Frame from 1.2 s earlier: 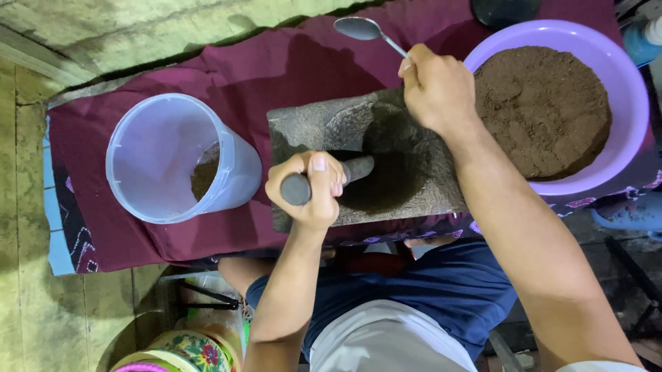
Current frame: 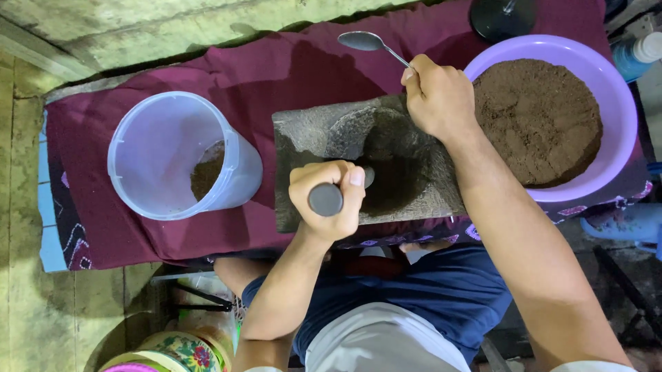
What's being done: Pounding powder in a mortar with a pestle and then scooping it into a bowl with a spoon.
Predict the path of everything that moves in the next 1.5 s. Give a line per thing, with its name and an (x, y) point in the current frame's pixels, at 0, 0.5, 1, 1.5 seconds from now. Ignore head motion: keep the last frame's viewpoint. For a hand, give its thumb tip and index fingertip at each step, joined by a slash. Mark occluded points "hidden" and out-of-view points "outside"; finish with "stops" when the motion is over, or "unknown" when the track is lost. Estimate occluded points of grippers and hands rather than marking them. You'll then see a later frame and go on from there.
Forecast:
dark gray pestle: (343, 188) (344, 188) (352, 200) (353, 191)
left hand: (360, 169)/(327, 200) (355, 174)/(335, 210) (367, 189)/(337, 219) (359, 179)/(342, 213)

